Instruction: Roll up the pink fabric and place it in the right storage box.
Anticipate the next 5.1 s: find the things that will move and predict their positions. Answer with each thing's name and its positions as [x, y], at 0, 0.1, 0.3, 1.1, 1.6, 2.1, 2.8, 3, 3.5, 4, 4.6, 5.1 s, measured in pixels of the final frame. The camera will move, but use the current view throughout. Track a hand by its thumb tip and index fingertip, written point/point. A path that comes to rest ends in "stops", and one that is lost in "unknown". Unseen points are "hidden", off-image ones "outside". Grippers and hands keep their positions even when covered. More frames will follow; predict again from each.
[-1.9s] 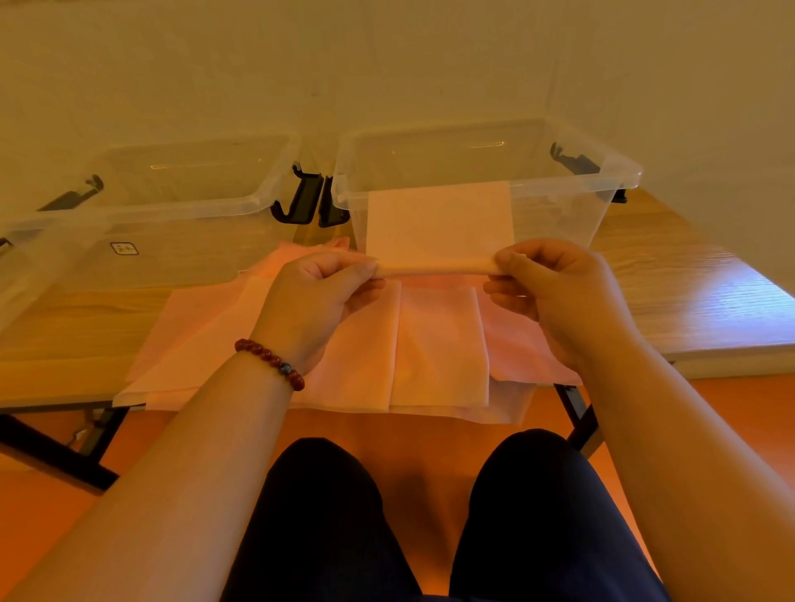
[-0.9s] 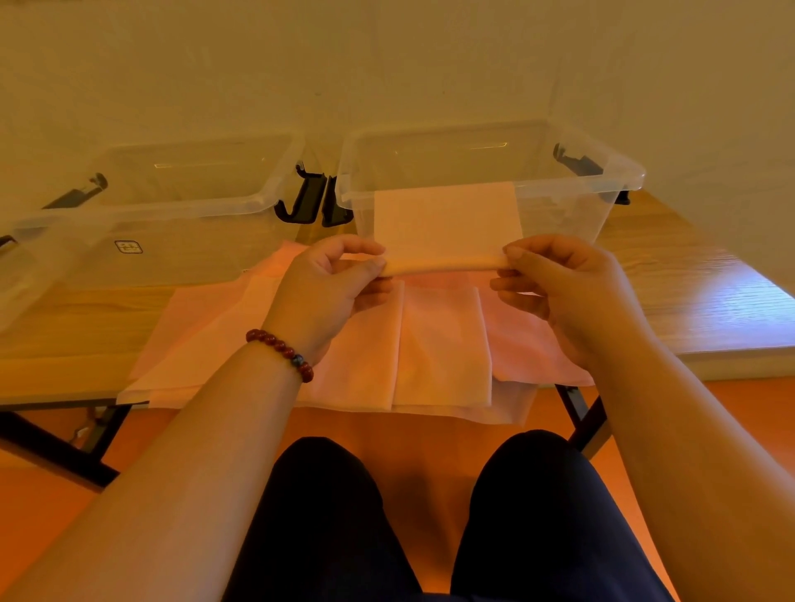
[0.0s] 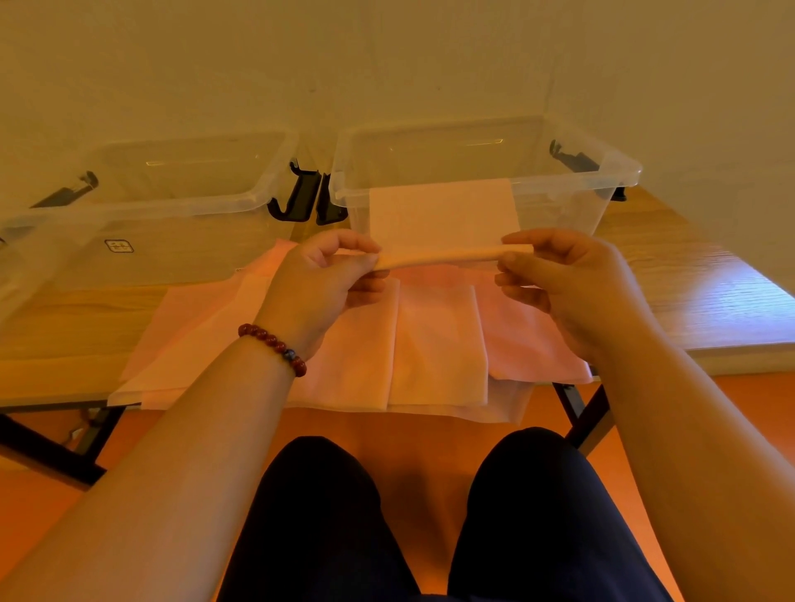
left hand: [372, 254]/[379, 246] [375, 257]/[385, 250] [381, 258]/[387, 253] [380, 252]/[381, 247] [384, 257]/[381, 244] [381, 264]/[381, 256] [380, 262]/[388, 260] [379, 262]/[380, 255] [377, 268]/[386, 263] [378, 268]/[386, 259] [383, 264]/[389, 266] [378, 265]/[385, 260]
right hand: [506, 250]/[503, 238] [511, 241]/[504, 240] [510, 238]/[506, 239] [509, 235]/[508, 227] [504, 242]/[500, 242] [496, 253]/[496, 242] [496, 260]/[496, 248] [497, 255]/[494, 253] [495, 262]/[493, 248] [496, 259]/[499, 251] [490, 258]/[489, 260] [480, 270]/[475, 259]

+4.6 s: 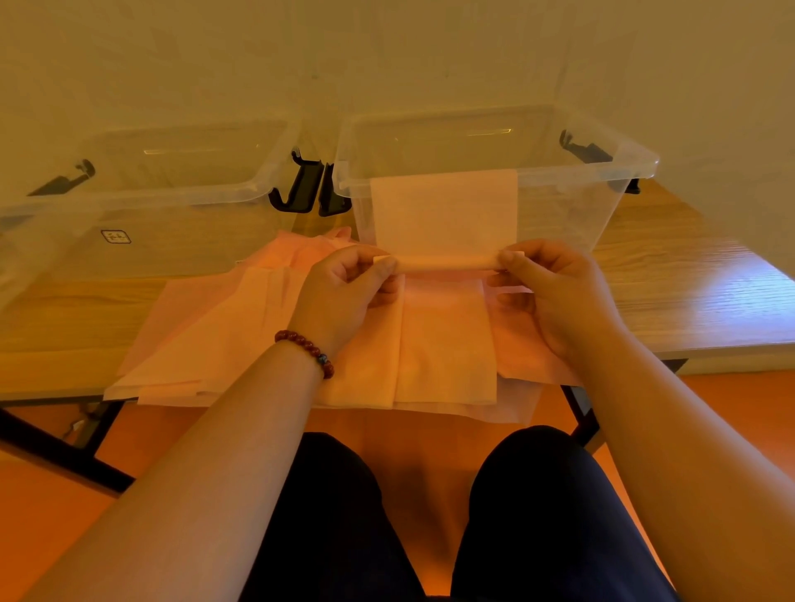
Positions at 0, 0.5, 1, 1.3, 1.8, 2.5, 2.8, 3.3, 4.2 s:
left hand: [389, 257]/[395, 259] [383, 258]/[391, 253] [380, 255]/[388, 251] [379, 256]/[386, 252] [375, 256]/[382, 247] [377, 260]/[382, 253] [377, 256]/[383, 248] [375, 257]/[387, 253] [379, 258]/[388, 243]
right hand: [500, 252]/[499, 254] [489, 264]/[484, 252] [488, 263]/[479, 257] [491, 249]/[484, 249] [476, 255]/[474, 258] [483, 252]/[479, 245] [482, 251]/[478, 247] [486, 243]/[482, 246] [485, 259]/[482, 247]

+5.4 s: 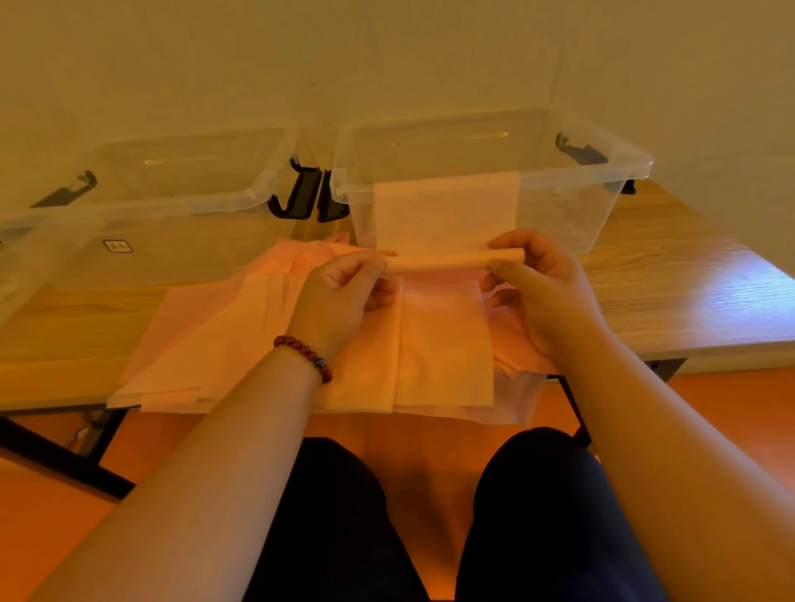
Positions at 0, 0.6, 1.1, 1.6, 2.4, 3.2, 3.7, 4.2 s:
left hand: [377, 256]/[392, 251] [386, 261]/[400, 254] [385, 267]/[400, 259] [393, 267]/[401, 260] [389, 265]/[398, 254] [396, 270]/[401, 261] [386, 259]/[396, 255] [390, 267]/[402, 260]
right hand: [488, 259]/[488, 247] [495, 250]/[497, 253] [493, 257]/[494, 252] [503, 243]/[502, 250] [492, 240]/[494, 250] [506, 256]/[507, 250] [503, 260]/[503, 258] [515, 248]/[512, 258]

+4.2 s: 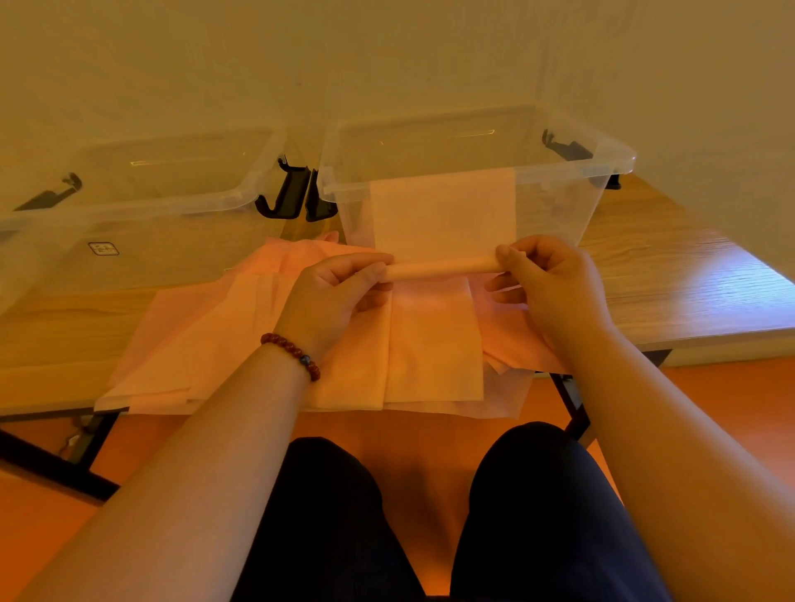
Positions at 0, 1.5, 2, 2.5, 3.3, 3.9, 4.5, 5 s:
left hand: [379, 264]/[390, 258] [405, 264]/[410, 249] [399, 267]/[401, 247] [391, 255]/[397, 254] [392, 266]/[390, 246] [391, 265]/[389, 245] [393, 263]/[395, 251] [399, 268]/[393, 248]

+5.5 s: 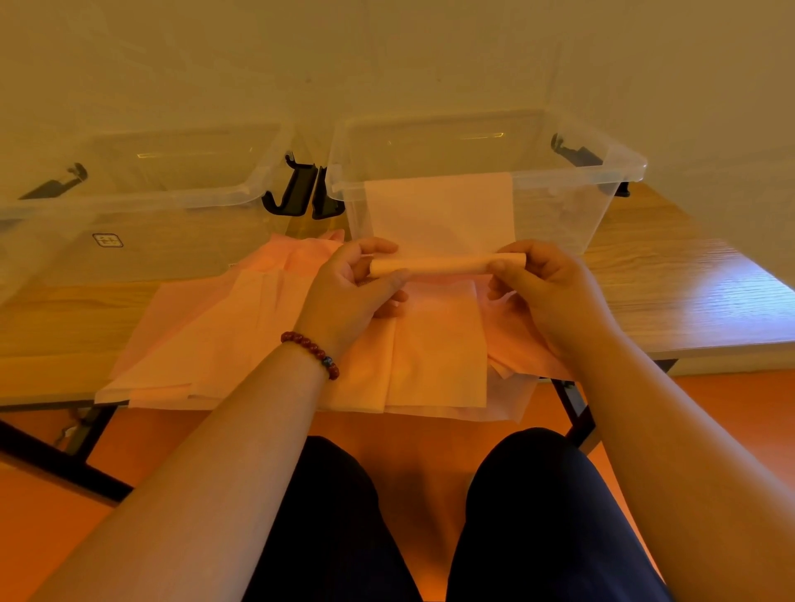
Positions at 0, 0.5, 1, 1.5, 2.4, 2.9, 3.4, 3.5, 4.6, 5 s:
left hand: [405, 267]/[396, 249] [402, 263]/[397, 244] [398, 259]/[404, 256] [400, 261]/[400, 251] [406, 268]/[403, 247] [408, 271]/[405, 248] [407, 269]/[404, 249] [407, 269]/[406, 253] [410, 265]/[406, 261] [404, 261]/[406, 262]
right hand: [494, 256]/[488, 258] [490, 258]/[487, 254] [482, 264]/[486, 242] [489, 254]/[489, 250] [492, 254]/[488, 256] [490, 255]/[489, 257] [490, 255]/[486, 259] [489, 257]/[486, 256] [475, 277]/[483, 244] [478, 271]/[488, 248]

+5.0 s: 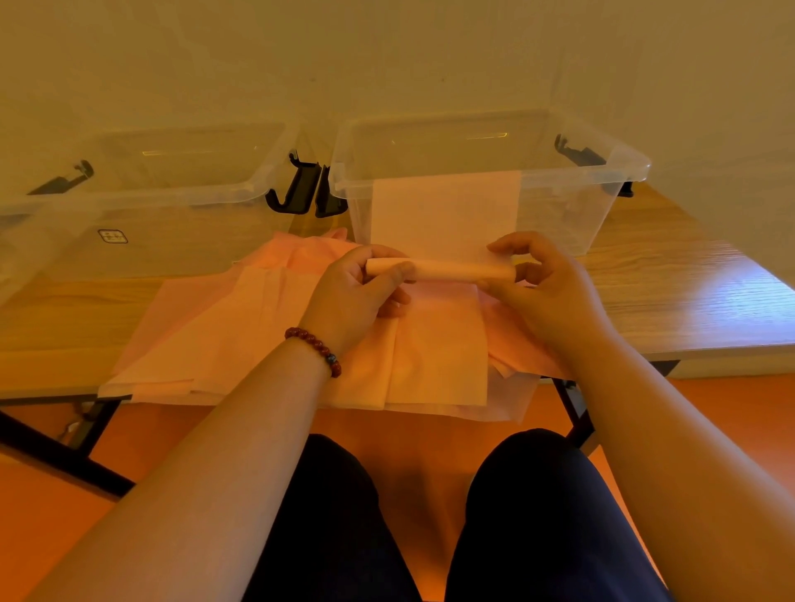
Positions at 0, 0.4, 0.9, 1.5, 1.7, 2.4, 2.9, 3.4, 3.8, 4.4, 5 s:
left hand: [405, 259]/[407, 260] [406, 263]/[406, 252] [402, 260]/[402, 253] [403, 254]/[403, 249] [401, 256]/[403, 238] [406, 265]/[416, 254] [401, 254]/[418, 249] [397, 212]/[382, 202] [410, 185]/[404, 194] [393, 178]/[389, 191] [396, 254]/[372, 220]
right hand: [480, 270]/[490, 247] [487, 264]/[491, 255] [486, 270]/[489, 260] [483, 262]/[489, 251] [485, 257]/[488, 252] [498, 251]/[503, 247] [504, 247]/[503, 254] [503, 247]/[504, 253] [505, 247]/[505, 251] [501, 251]/[500, 254] [490, 263]/[495, 258]

